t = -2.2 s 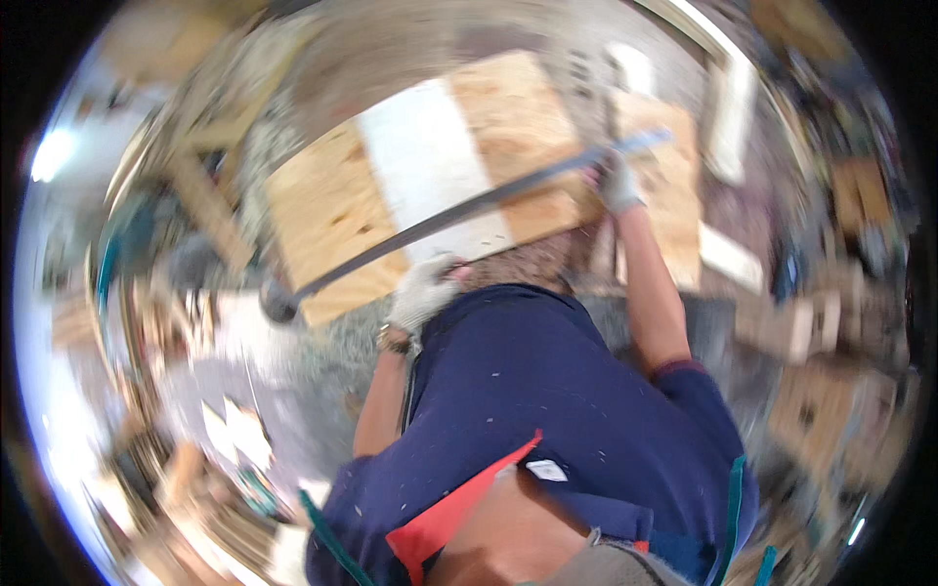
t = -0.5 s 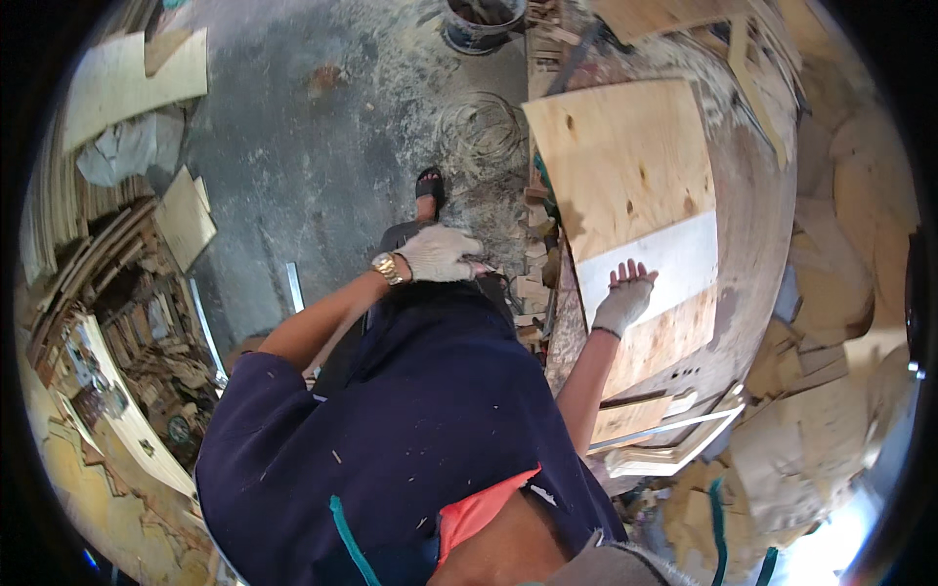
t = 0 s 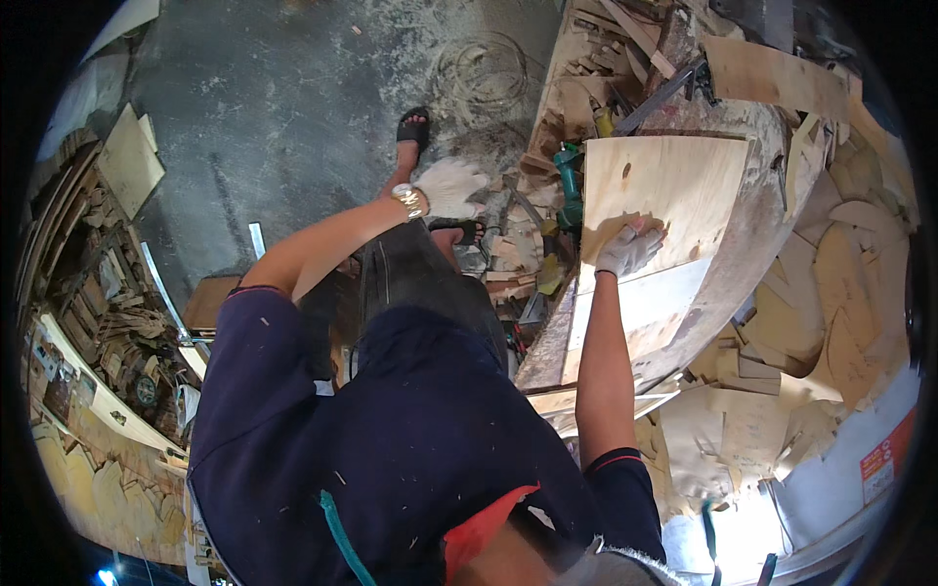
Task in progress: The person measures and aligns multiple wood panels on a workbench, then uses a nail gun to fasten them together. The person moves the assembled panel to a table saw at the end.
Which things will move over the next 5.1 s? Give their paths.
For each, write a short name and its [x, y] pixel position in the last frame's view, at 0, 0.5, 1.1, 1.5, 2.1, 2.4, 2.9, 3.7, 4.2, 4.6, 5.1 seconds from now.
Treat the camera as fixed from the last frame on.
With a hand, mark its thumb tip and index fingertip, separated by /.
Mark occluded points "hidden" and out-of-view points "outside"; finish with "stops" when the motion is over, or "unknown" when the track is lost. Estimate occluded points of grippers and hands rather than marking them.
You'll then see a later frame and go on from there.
yellow-green nail gun: [602, 117] [603, 116] [548, 123] [517, 159] [653, 299] [668, 300] [669, 289] [650, 265] [646, 263] [634, 269] [631, 280]
left hand: [480, 208]/[480, 185] [599, 155]/[609, 132] [541, 133]/[541, 112] [537, 209]/[518, 180] [630, 301]/[653, 277] [645, 298]/[681, 277] [628, 264]/[632, 245] [657, 157]/[666, 151] [758, 143]/[757, 138] [798, 105]/[797, 95] [775, 82]/[769, 73]
right hand: [636, 218]/[662, 226] [635, 229]/[660, 234] [632, 224]/[655, 230] [613, 216]/[631, 212] [616, 300]/[622, 296] [651, 314]/[652, 307] [671, 300]/[657, 291] [639, 265]/[631, 272] [636, 259]/[643, 271] [625, 267]/[629, 277] [621, 279]/[624, 288]

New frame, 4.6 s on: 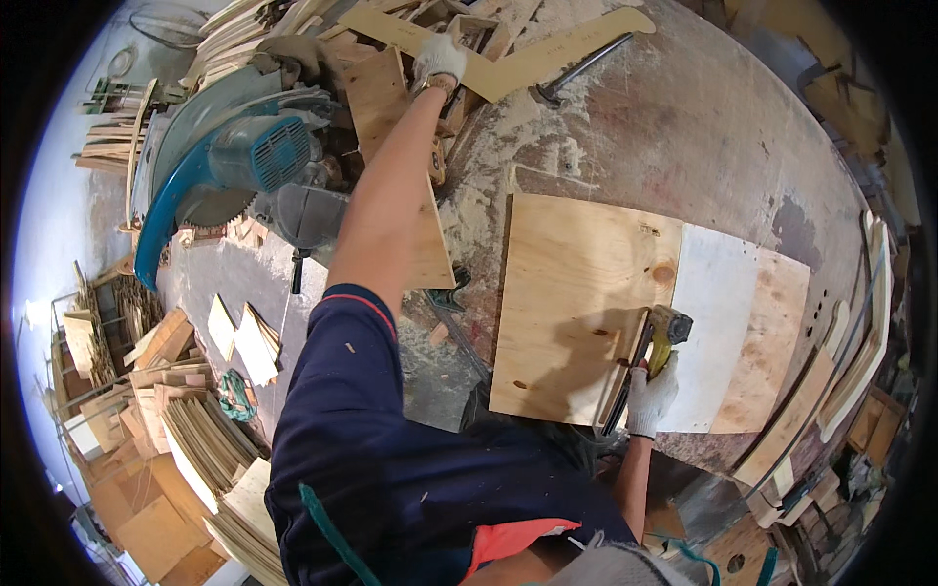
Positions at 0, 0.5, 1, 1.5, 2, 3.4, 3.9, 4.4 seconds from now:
yellow-green nail gun: [658, 344] [669, 350] [661, 351] [651, 343] [654, 344] [656, 342] [658, 333] [652, 311]
V-shaped flat template: [492, 82] [492, 82] [492, 82] [492, 82] [491, 20] [489, 47] stops
left hand: [457, 52]/[447, 53] [452, 79]/[447, 83] [446, 99]/[437, 108] [456, 80]/[451, 91] [456, 6]/[454, 16] [455, 41]/[443, 41] [494, 275]/[480, 269] [474, 288]/[467, 286]
right hand: [642, 364]/[666, 351] [655, 369]/[675, 360] [644, 369]/[671, 360] [637, 364]/[656, 360] [636, 369]/[659, 360] [638, 360]/[660, 359] [638, 354]/[659, 348] [632, 334]/[658, 325]

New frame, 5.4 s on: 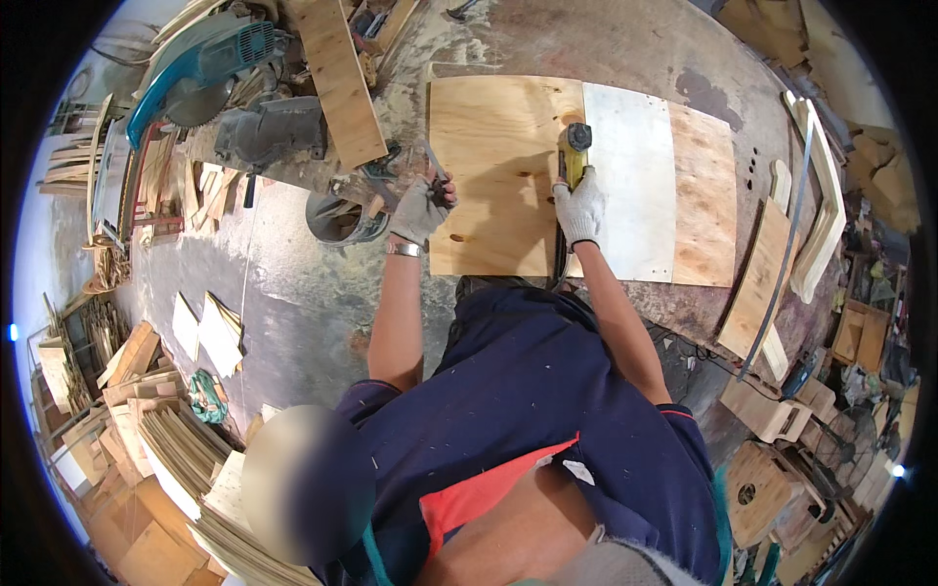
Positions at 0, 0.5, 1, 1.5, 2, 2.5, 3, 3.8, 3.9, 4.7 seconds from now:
yellow-green nail gun: [573, 158] [622, 155] [631, 161] [631, 162] [553, 180] [467, 214] [519, 198] [696, 239] [696, 239] [705, 235]
strip of nails: [434, 161] [587, 148] [619, 170] hidden hidden hidden hidden hidden hidden hidden
left hand: [430, 167]/[443, 175] [569, 176]/[556, 177] [606, 186]/[595, 178] [609, 185]/[594, 182] [538, 165]/[524, 149] [433, 208]/[429, 194] [497, 187]/[498, 170] unknown
right hand: [559, 182]/[581, 173] [649, 177]/[621, 163] [665, 190]/[635, 176] [660, 185]/[634, 174] [586, 184]/[562, 191] [503, 259]/[506, 242] [554, 219]/[541, 219] [680, 261]/[705, 254] [680, 261]/[705, 255] [610, 263]/[626, 226]

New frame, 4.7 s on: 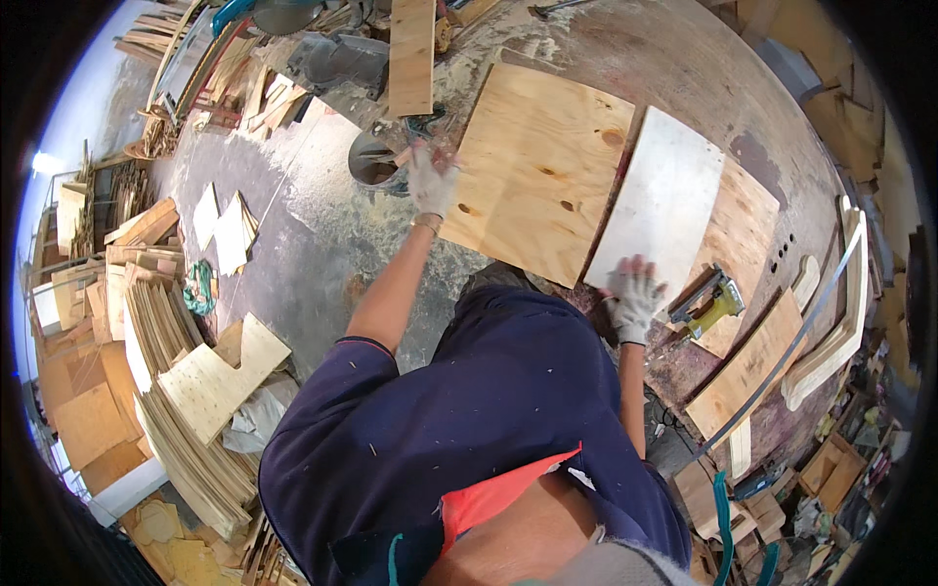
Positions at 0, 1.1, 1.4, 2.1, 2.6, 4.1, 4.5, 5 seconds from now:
white panel: [660, 205] [693, 218] [688, 210] [745, 256] [744, 248] [745, 260] stops
narrow plywood plank: [412, 51] [412, 51] [412, 51] [412, 51] [415, 23] [655, 227] [635, 210] [632, 210]
left hand: [465, 156]/[428, 138] [610, 214]/[616, 227] [604, 203]/[607, 212] [544, 179]/[537, 168] [452, 89]/[407, 75] [575, 244]/[581, 210] [574, 257]/[582, 217] [567, 287]/[588, 238]
right hand: [609, 289]/[637, 259] [663, 273]/[682, 295] [661, 265]/[673, 287] [761, 341]/[754, 343] [698, 295]/[705, 290] [647, 274]/[667, 267] [629, 261]/[642, 260] [611, 270]/[641, 251]

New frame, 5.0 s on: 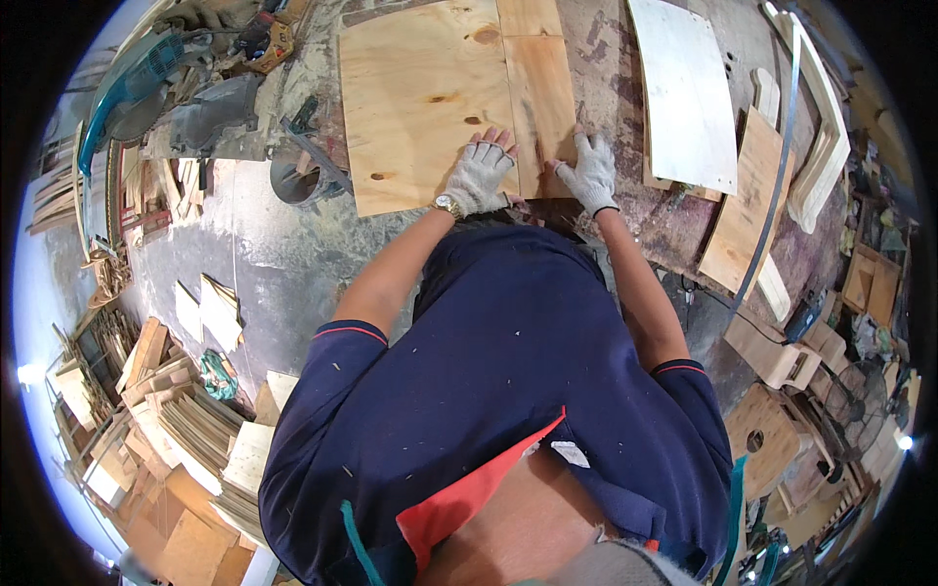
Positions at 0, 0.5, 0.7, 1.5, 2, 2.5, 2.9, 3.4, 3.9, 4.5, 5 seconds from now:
yellow-green nail gun: [696, 148] [696, 148] [696, 148] [696, 148] [696, 148] [696, 148] [696, 148] [698, 146] [567, 215] [536, 218] [547, 195]
large plywood panel: [425, 103] [425, 108] [426, 107] [426, 100] [433, 100] [425, 95] [418, 98] [427, 106] [433, 113] [437, 120] [439, 118]
white panel: [686, 92] [686, 92] [686, 92] [686, 92] [686, 92] [686, 92] [734, 86] [711, 53] stops
left hand: [518, 200]/[515, 144] [515, 202]/[519, 155] [516, 201]/[519, 154] [510, 153]/[515, 113] [512, 136]/[521, 100] [500, 134]/[511, 99] [491, 138]/[504, 102] [509, 135]/[518, 103] [517, 136]/[525, 105] [523, 135]/[531, 103] [526, 136]/[531, 104]
right hand: [555, 163]/[576, 131] [553, 201]/[561, 147] [553, 200]/[561, 147] [554, 174]/[576, 135] [560, 153]/[570, 123] [695, 195]/[689, 194] [789, 174]/[785, 167] [689, 159]/[704, 155] [565, 238]/[572, 225] [531, 235]/[554, 223] [549, 211]/[567, 202]

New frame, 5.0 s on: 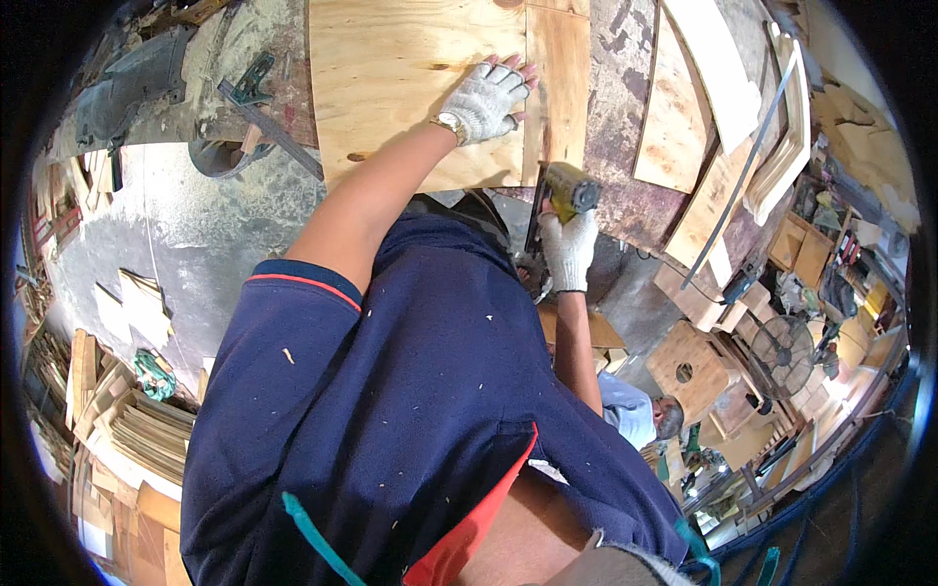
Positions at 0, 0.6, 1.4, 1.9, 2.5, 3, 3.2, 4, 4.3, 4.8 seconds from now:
yellow-green nail gun: [563, 198] [588, 1] outside [562, 6] [558, 34] [559, 69] [559, 82] [554, 154] [550, 173] [545, 198]
left hand: [522, 116]/[533, 82] [531, 67]/[503, 21] [537, 69]/[507, 22] [534, 70]/[505, 22] [514, 61]/[502, 16] [514, 59]/[503, 19] [509, 59]/[502, 17] stops
right hand: [547, 202]/[563, 192] outside outside [553, 12]/outside [551, 38]/[555, 32] [550, 77]/[557, 66] [550, 95]/[558, 82] [540, 166]/[553, 155] [538, 184]/[549, 172] [533, 213]/[546, 200]

